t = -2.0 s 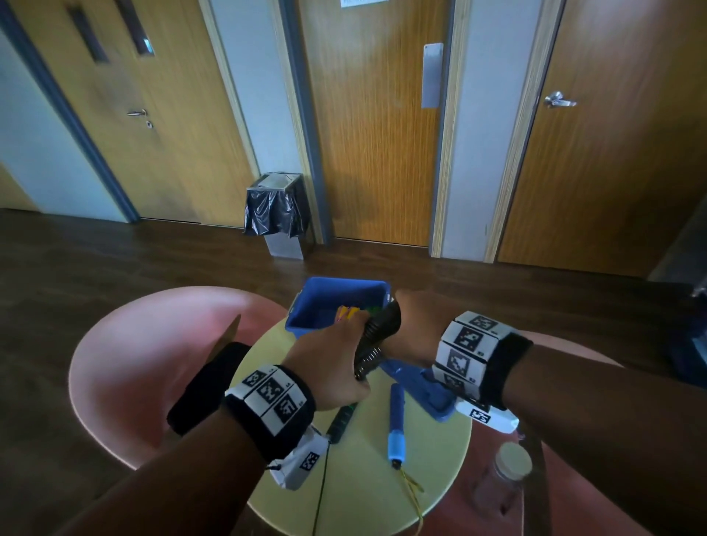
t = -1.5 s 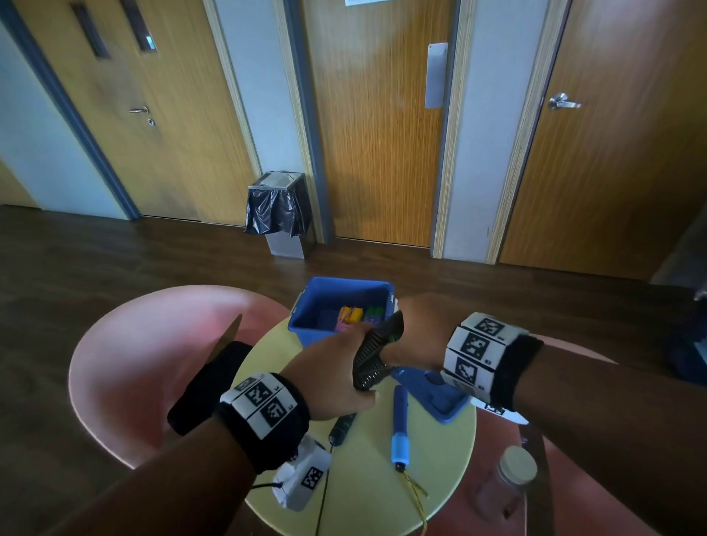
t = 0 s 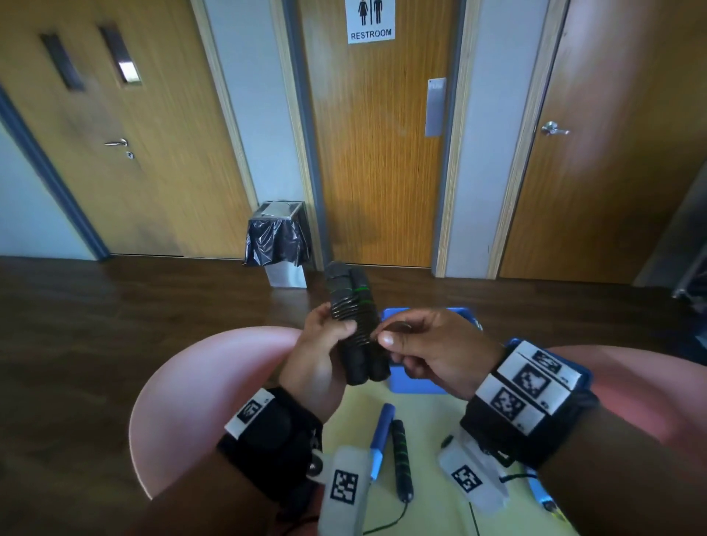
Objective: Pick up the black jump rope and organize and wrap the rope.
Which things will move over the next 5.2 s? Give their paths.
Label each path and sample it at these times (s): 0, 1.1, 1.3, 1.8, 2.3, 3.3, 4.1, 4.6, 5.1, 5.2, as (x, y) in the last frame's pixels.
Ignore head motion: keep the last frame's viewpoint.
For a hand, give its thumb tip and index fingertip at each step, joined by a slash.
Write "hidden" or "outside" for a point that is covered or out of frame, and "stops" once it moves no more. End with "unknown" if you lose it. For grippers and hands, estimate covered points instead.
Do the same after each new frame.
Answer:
black jump rope with green-ringed handles: (356, 323) (357, 310) (356, 313) (357, 314) (361, 306) (395, 316) (600, 291) (649, 292) (679, 319) (682, 316)
left hand: (358, 328)/(355, 305) (370, 310)/(352, 268) (367, 304)/(360, 276) (370, 307)/(360, 274) (377, 308)/(367, 264) (414, 310)/(394, 268) (618, 291)/(575, 255) (658, 278)/(624, 259) outside/(642, 274) outside/(641, 272)
right hand: (377, 338)/(376, 339) (394, 310)/(376, 290) (390, 316)/(376, 293) (397, 324)/(383, 314) (387, 316)/(396, 324) (413, 308)/(431, 332) (625, 297)/(652, 314) (688, 293)/outside (689, 288)/outside (692, 284)/outside

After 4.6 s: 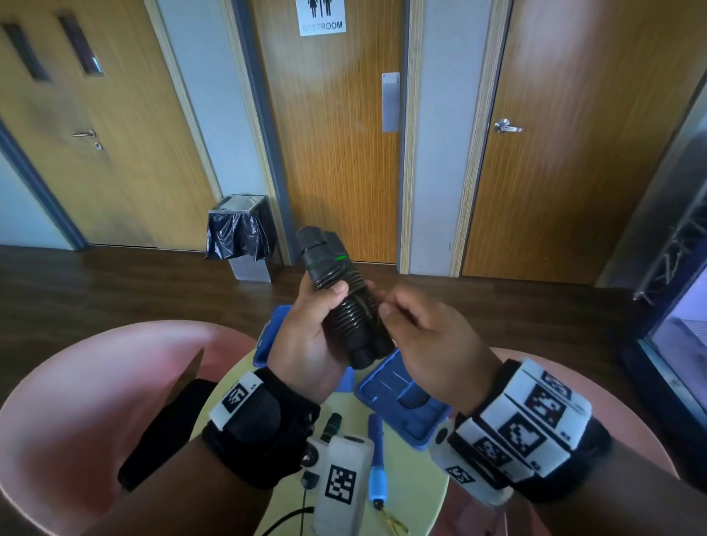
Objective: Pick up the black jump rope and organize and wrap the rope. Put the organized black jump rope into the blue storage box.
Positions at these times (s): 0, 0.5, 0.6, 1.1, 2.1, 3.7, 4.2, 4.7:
black jump rope with green-ringed handles: (346, 298) (379, 326) (380, 323) (364, 309) (250, 299) hidden hidden (285, 350)
left hand: (346, 285)/(355, 265) (390, 316)/(381, 280) (394, 320)/(378, 278) (374, 301)/(367, 271) (254, 282)/(231, 260) unknown
right hand: (378, 301)/(383, 327) (397, 295)/(403, 317) (399, 292)/(408, 316) (398, 315)/(399, 334) (279, 295)/(269, 294) unknown

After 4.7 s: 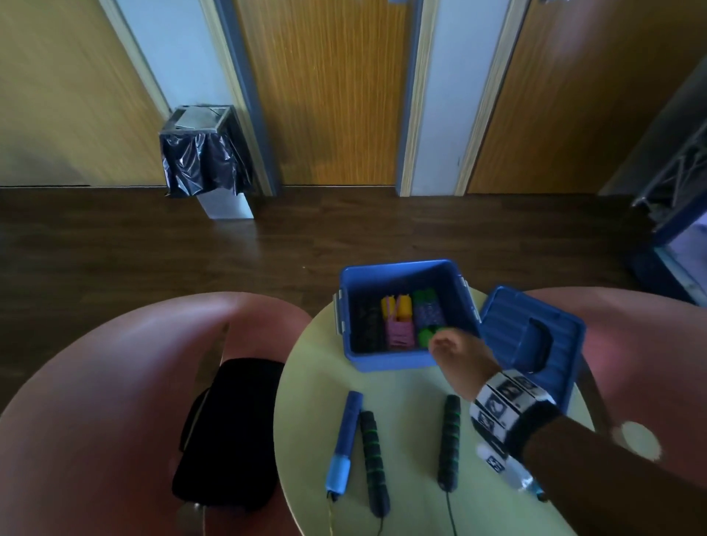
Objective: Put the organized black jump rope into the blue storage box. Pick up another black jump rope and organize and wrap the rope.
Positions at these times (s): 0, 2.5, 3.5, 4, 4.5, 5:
black jump rope with green-ringed handles: (450, 443) (436, 451) (475, 378) outside (475, 379) (470, 372)

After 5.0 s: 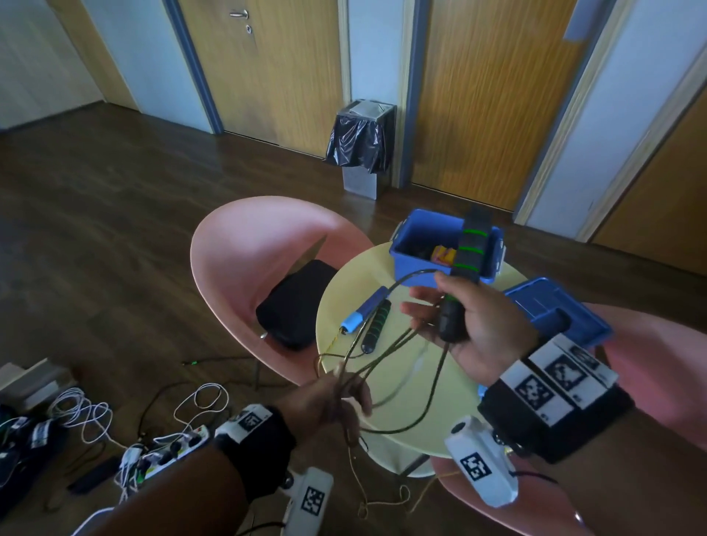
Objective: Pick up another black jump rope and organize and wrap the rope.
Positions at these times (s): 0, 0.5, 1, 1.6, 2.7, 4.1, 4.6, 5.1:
black jump rope with green-ringed handles: (464, 276) (490, 274) (439, 275) (387, 262) (353, 230) (663, 242) (510, 290) (398, 270)
left hand: (356, 366)/(372, 409) (349, 399)/(355, 383) (296, 345)/(301, 363) (293, 324)/(304, 345) (279, 233)/(304, 241) (345, 332)/(337, 323) (353, 285)/(360, 288) (375, 251)/(385, 254)
right hand: (431, 276)/(433, 280) (460, 262)/(463, 276) (411, 286)/(414, 300) (338, 285)/(355, 278) (316, 252)/(333, 247) (600, 266)/(605, 258) (466, 310)/(474, 300) (372, 300)/(379, 297)

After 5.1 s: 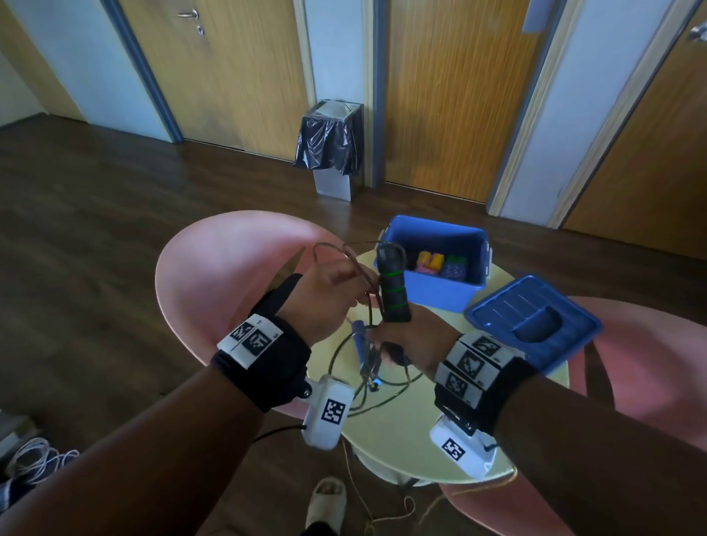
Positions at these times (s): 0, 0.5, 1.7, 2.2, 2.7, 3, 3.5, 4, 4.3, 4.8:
black jump rope with green-ringed handles: (394, 301) (391, 281) (456, 400) (459, 405) (463, 407) (447, 397) (432, 380) (497, 377) (536, 382) (555, 382)
blue-handled jump rope with yellow cord: (363, 350) (363, 350) (378, 387) (386, 383) (383, 375) (391, 361) (349, 378) (367, 356) (406, 341) (414, 327)
left hand: (367, 282)/(380, 287) (339, 336)/(337, 336) (377, 387)/(382, 392) (418, 392)/(411, 400) (429, 415)/(422, 405) (383, 363)/(381, 364) (350, 392)/(322, 372) (384, 355)/(357, 333) (412, 354)/(415, 333) (398, 346)/(415, 338)
right hand: (368, 335)/(375, 331) (359, 297)/(374, 302) (459, 443)/(462, 437) (451, 446)/(455, 439) (455, 434)/(461, 433) (451, 426)/(456, 424) (439, 409)/(445, 404) (486, 412)/(498, 413) (516, 416)/(534, 419) (542, 422)/(539, 416)

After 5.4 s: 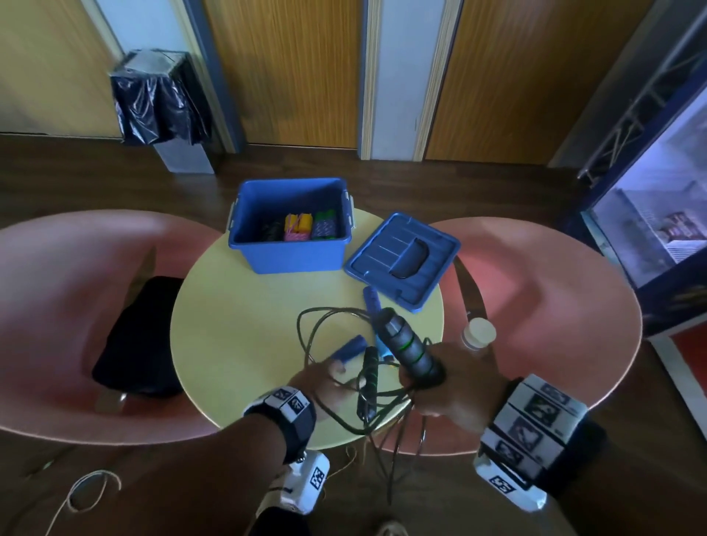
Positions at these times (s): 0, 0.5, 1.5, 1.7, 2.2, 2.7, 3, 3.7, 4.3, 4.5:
black jump rope with green-ringed handles: (405, 349) (419, 378) (390, 338) (400, 349) (405, 432) (347, 389) (283, 363) (114, 415) outside outside
blue-handled jump rope with yellow cord: (344, 354) (322, 360) (295, 300) (295, 300) (295, 300) (295, 300) (295, 300) (295, 300) hidden hidden
left hand: (360, 378)/(345, 375) (312, 371)/(306, 362) (348, 356)/(344, 363) (358, 392)/(358, 404) (298, 419)/(290, 395) (263, 417)/(288, 382) (266, 392)/(263, 327) (32, 485)/(139, 375) outside/(0, 389) outside
right hand: (415, 402)/(419, 400) (433, 431)/(443, 430) (392, 388)/(382, 378) (398, 399)/(398, 396) (443, 488)/(426, 467) (336, 446)/(334, 425) (257, 386)/(257, 393) (187, 327)/(181, 352) outside/(24, 381) outside/(3, 370)

